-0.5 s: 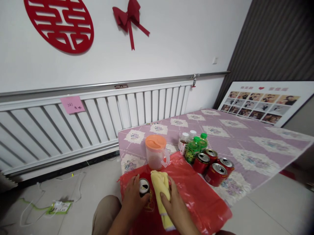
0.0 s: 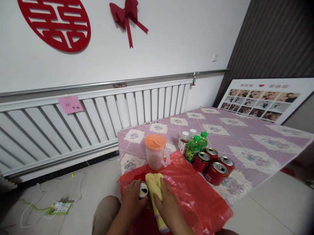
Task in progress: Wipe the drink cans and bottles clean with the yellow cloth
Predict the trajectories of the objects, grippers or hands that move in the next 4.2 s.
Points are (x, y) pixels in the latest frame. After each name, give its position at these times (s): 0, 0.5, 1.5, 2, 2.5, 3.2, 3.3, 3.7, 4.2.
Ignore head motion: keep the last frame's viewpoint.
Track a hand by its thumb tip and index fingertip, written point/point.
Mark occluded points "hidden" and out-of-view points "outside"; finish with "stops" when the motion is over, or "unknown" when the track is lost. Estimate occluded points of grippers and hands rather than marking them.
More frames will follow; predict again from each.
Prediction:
yellow cloth: (156, 195) (154, 197) (153, 191) (153, 188) (152, 190) (153, 188) (152, 187) (152, 190) (152, 190)
left hand: (144, 198)/(142, 181) (141, 201)/(142, 180) (136, 204)/(145, 185) (141, 200)/(140, 183) (137, 202)/(144, 185) (141, 202)/(140, 181) (142, 201)/(140, 183) (138, 202)/(143, 184) (136, 204)/(145, 184)
right hand: (158, 194)/(160, 179) (159, 202)/(154, 185) (156, 199)/(150, 188) (158, 200)/(151, 187) (157, 198)/(150, 190) (157, 197)/(151, 188) (157, 197)/(150, 186) (158, 198)/(151, 192) (158, 200)/(151, 194)

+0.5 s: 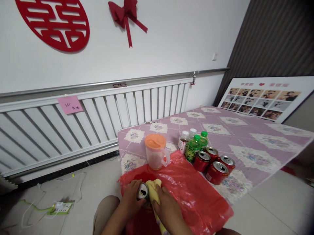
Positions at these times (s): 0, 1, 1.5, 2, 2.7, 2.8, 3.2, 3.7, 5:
yellow cloth: (155, 197) (153, 192) stops
right hand: (159, 202)/(155, 185) (156, 199)/(150, 188) (159, 200)/(152, 187) (157, 198)/(151, 190) (158, 198)/(151, 188) (158, 197)/(151, 186) (159, 198)/(152, 192) stops

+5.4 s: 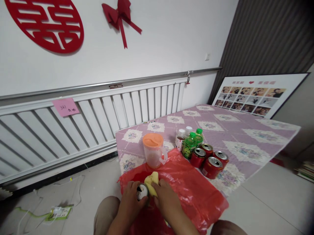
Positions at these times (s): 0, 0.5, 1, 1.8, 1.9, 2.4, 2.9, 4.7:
left hand: (143, 197)/(142, 184) (139, 200)/(143, 181) (140, 200)/(143, 179) (139, 201)/(144, 184) (139, 201)/(144, 183) (138, 202)/(145, 181) (143, 199)/(143, 183) (139, 200)/(144, 181)
right hand: (157, 195)/(150, 184) (157, 194)/(151, 188) (158, 194)/(153, 192) (157, 194)/(151, 190) (157, 193)/(151, 189) (159, 194)/(152, 190) (157, 192)/(150, 183) (158, 196)/(151, 188)

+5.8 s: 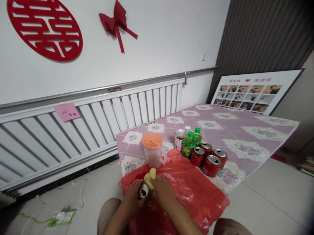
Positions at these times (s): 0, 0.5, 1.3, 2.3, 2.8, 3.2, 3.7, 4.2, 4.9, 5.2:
yellow cloth: (150, 180) (155, 192) (153, 182) (153, 185) (153, 184) (152, 181) (151, 179) (152, 180) (154, 182) (158, 191)
right hand: (156, 187)/(150, 182) (162, 200)/(155, 197) (159, 193)/(153, 186) (159, 190)/(153, 189) (159, 189)/(153, 189) (158, 188)/(153, 187) (158, 186)/(152, 184) (158, 187)/(153, 187) (160, 192)/(155, 188) (164, 204)/(156, 197)

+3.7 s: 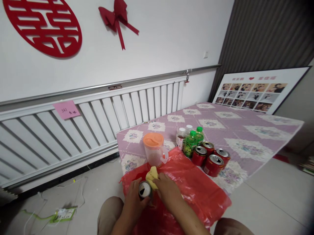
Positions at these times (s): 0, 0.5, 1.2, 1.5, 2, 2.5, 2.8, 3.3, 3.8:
green drink can: (145, 192) (146, 193) (146, 191) (147, 191) (147, 191) (147, 191) (147, 191) (147, 193) (159, 188)
yellow cloth: (152, 178) (152, 179) (155, 181) (159, 191) (180, 188) (182, 196) (186, 198) (187, 199) (189, 199)
left hand: (143, 198)/(141, 179) (142, 200)/(144, 179) (144, 199)/(145, 178) (145, 197)/(144, 178) (145, 197)/(146, 180) (145, 197)/(145, 179) (144, 197)/(146, 180) (144, 198)/(145, 179) (155, 194)/(156, 174)
right hand: (159, 186)/(153, 183) (159, 186)/(154, 186) (161, 191)/(155, 187) (164, 203)/(157, 196) (184, 196)/(178, 187) (176, 187)/(175, 177) (172, 192)/(173, 180) stops

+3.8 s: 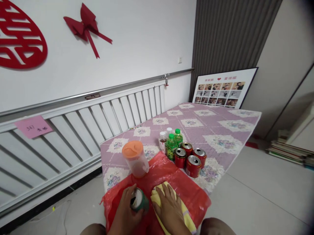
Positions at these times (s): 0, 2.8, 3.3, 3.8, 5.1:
green drink can: (139, 201) (178, 170) stops
yellow cloth: (171, 206) (164, 197) (166, 196) (156, 204) (168, 210)
right hand: (157, 202)/(157, 188) (158, 197)/(159, 185) (158, 199)/(159, 186) (158, 188)/(156, 171) (156, 195)/(155, 180)

